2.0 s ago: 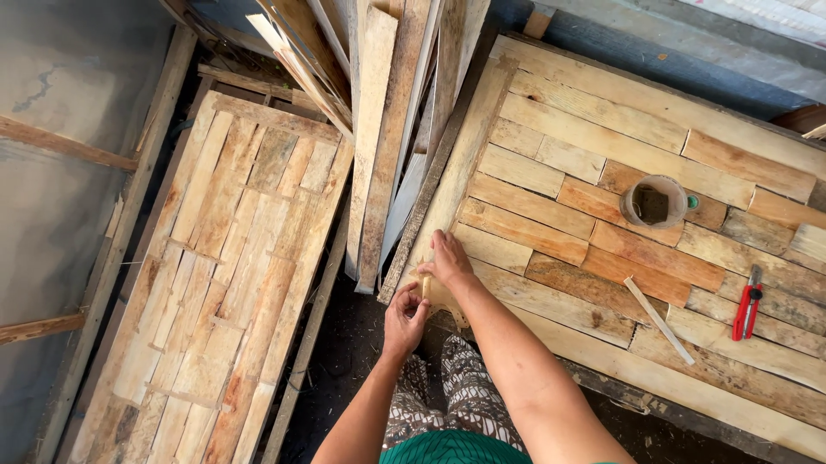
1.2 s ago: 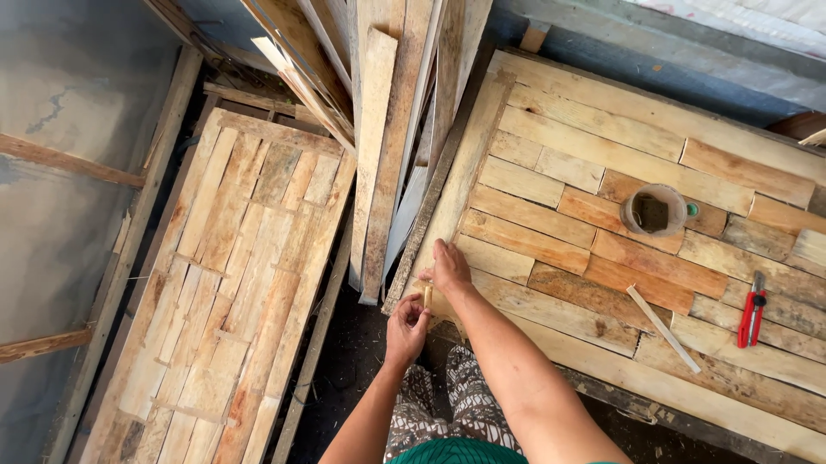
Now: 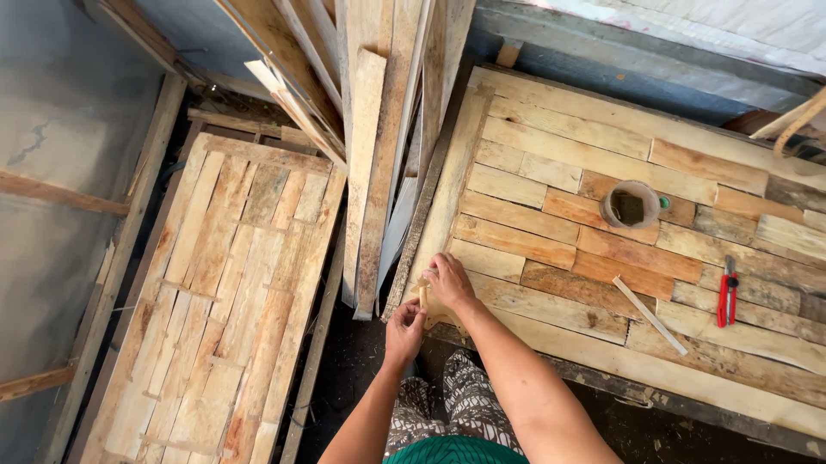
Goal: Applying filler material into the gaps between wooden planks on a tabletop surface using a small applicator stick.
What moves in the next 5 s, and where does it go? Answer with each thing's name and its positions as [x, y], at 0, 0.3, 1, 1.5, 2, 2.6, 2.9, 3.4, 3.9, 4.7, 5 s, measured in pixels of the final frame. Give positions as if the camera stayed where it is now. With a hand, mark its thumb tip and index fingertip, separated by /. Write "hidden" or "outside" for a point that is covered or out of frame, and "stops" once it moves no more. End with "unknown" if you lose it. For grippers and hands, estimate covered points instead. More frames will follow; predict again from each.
strip of brown paper tape: [422, 299] [422, 297] [493, 303] [551, 271] [555, 241] [540, 200] [546, 181] [560, 153] [543, 141] stops
left hand: [424, 311]/[423, 317] [424, 306]/[423, 309] [493, 296]/[491, 297] [547, 264]/[542, 265] [554, 239]/[550, 242] [536, 195]/[534, 199] [541, 179]/[541, 182] [561, 153]/[549, 154] [542, 142]/[536, 145] stops
right hand: [424, 272]/[433, 267] [440, 283]/[439, 282] [498, 294]/[498, 295] [561, 256]/[565, 246] [570, 224]/[570, 226] [560, 181]/[561, 182] [567, 161]/[567, 164] [575, 122]/[576, 126] [555, 111]/[558, 112] [547, 115]/[550, 114] [547, 113]/[554, 103]

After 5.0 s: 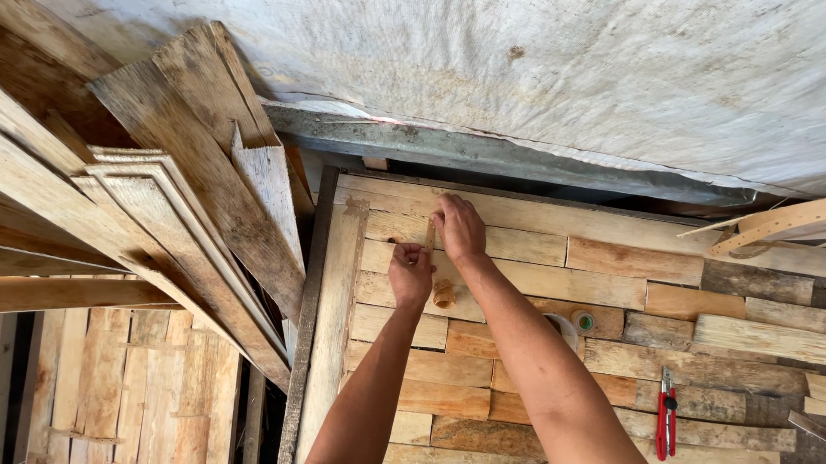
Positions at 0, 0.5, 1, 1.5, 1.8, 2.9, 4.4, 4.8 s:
strip of brown paper tape: [429, 251] [430, 250] [430, 249] [431, 249] [431, 248] [448, 255] [424, 268] [415, 279]
left hand: [427, 249]/[421, 249] [427, 250]/[422, 249] [427, 249]/[421, 249] [427, 249]/[422, 249] [430, 247]/[422, 248] [447, 247]/[446, 251] [425, 274]/[425, 272] [413, 285]/[415, 287]
right hand: [433, 216]/[440, 204] [432, 211]/[448, 199] [431, 215]/[449, 198] [431, 219]/[448, 198] [431, 221]/[448, 197] [429, 223]/[450, 194] [434, 208]/[447, 196] [438, 238]/[437, 246]

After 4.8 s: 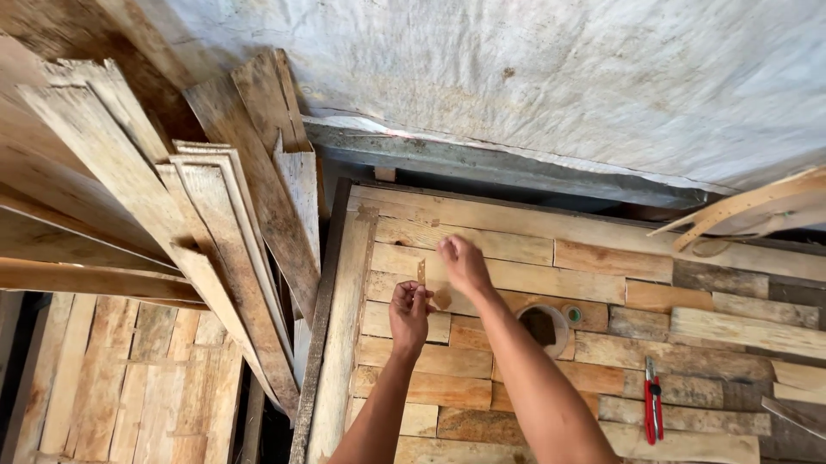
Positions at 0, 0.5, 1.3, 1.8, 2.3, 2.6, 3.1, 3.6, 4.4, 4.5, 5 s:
strip of brown paper tape: [422, 281] [451, 328] [539, 353] [541, 335] [539, 325] [537, 324] [533, 327] [510, 352] [486, 361] [485, 360] [498, 347]
left hand: [421, 286]/[422, 288] [443, 331]/[449, 327] [524, 359]/[518, 368] [533, 339]/[520, 343] [529, 332]/[517, 337] [527, 333]/[516, 341] [530, 340]/[522, 350] [512, 359]/[504, 368] [476, 372]/[469, 380] [476, 373]/[469, 380] [488, 360]/[485, 363]
right hand: [442, 243]/[440, 251] [452, 334]/[450, 335] [546, 350]/[549, 350] [551, 332]/[567, 324] [533, 326]/[569, 318] [530, 325]/[566, 320] [531, 322]/[566, 320] [534, 321]/[569, 320] [526, 327]/[525, 324] [524, 328]/[523, 328] [534, 309]/[536, 309]

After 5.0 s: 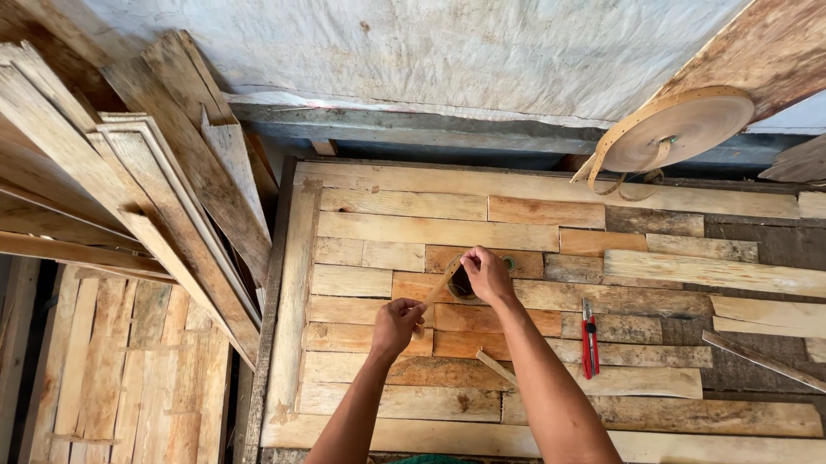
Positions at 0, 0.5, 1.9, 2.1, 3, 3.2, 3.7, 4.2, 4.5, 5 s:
strip of brown paper tape: [432, 295] [431, 246] [435, 234] [434, 235] [434, 236] [435, 236] [434, 234] [433, 233] [434, 233] [440, 234]
left hand: [422, 305]/[422, 310] [425, 255]/[428, 263] [432, 240]/[436, 249] [431, 240]/[435, 249] [431, 241]/[434, 250] [431, 240]/[435, 249] [433, 235]/[432, 248] [433, 234]/[432, 246] [434, 235]/[432, 245] [443, 238]/[436, 243]
right hand: [463, 260]/[466, 260] [447, 204]/[450, 204] [439, 192]/[444, 193] [439, 192]/[444, 193] [439, 189]/[454, 187] [435, 191]/[453, 189] [438, 198]/[451, 191] [435, 201]/[451, 190] stops

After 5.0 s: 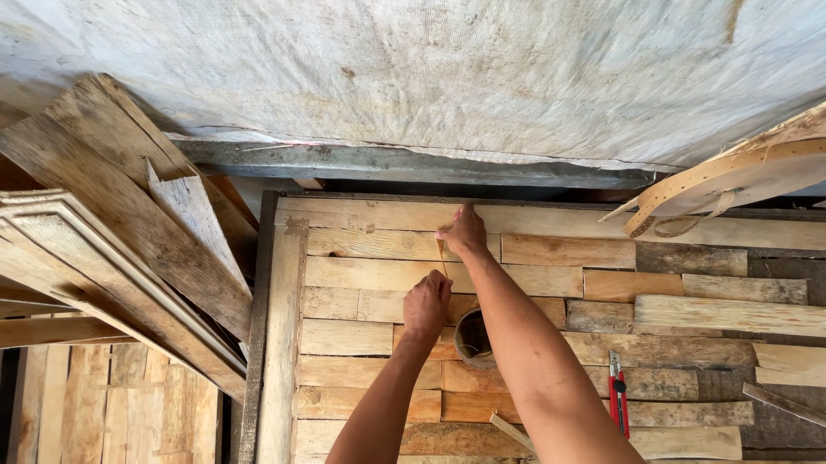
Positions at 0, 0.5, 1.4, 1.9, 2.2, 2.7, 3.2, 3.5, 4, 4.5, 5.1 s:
strip of brown paper tape: [445, 272] [451, 273] [426, 273] [425, 274] [427, 275] [414, 282] [382, 281] [384, 274] [381, 280] stops
left hand: [449, 280]/[441, 286] [453, 283]/[443, 292] [421, 281]/[420, 289] [420, 281]/[418, 289] [422, 287]/[420, 292] [411, 296]/[415, 295] [381, 291]/[383, 279] [382, 284]/[387, 280] [378, 288]/[381, 296] stops
right hand: [434, 235]/[458, 218] [435, 233]/[458, 217] [438, 229]/[459, 219] [436, 227]/[458, 220] [438, 222]/[458, 220] [441, 226]/[447, 230] [404, 257]/[405, 255] [389, 251]/[391, 250] [390, 249]/[398, 251] [383, 251]/[398, 255] [382, 250]/[398, 255]

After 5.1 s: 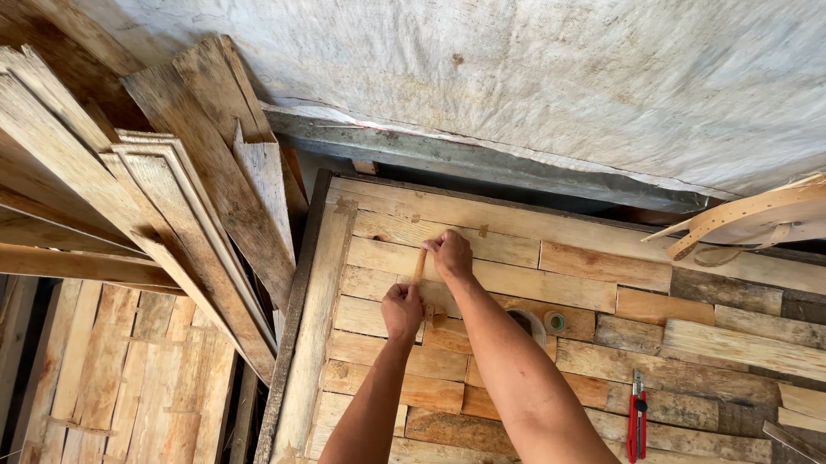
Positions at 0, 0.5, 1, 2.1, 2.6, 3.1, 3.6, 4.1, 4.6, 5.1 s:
strip of brown paper tape: [417, 276] [416, 276] [418, 276] [416, 275] [427, 272] [435, 287] [417, 281] [410, 283] [406, 294] [432, 339]
left hand: [416, 282]/[418, 292] [414, 282]/[416, 292] [416, 281]/[418, 292] [414, 280]/[416, 292] [431, 280]/[424, 288] [437, 288]/[432, 297] [415, 290]/[417, 293] [409, 293]/[410, 293] [406, 300]/[409, 301] [428, 342]/[433, 333]
right hand: [423, 242]/[437, 250] [423, 241]/[438, 250] [420, 242]/[439, 249] [416, 249]/[436, 250] [418, 251]/[437, 247] [420, 247]/[438, 246] [418, 251]/[437, 248] [419, 244]/[438, 249] [425, 247]/[432, 250] [438, 340]/[432, 340]

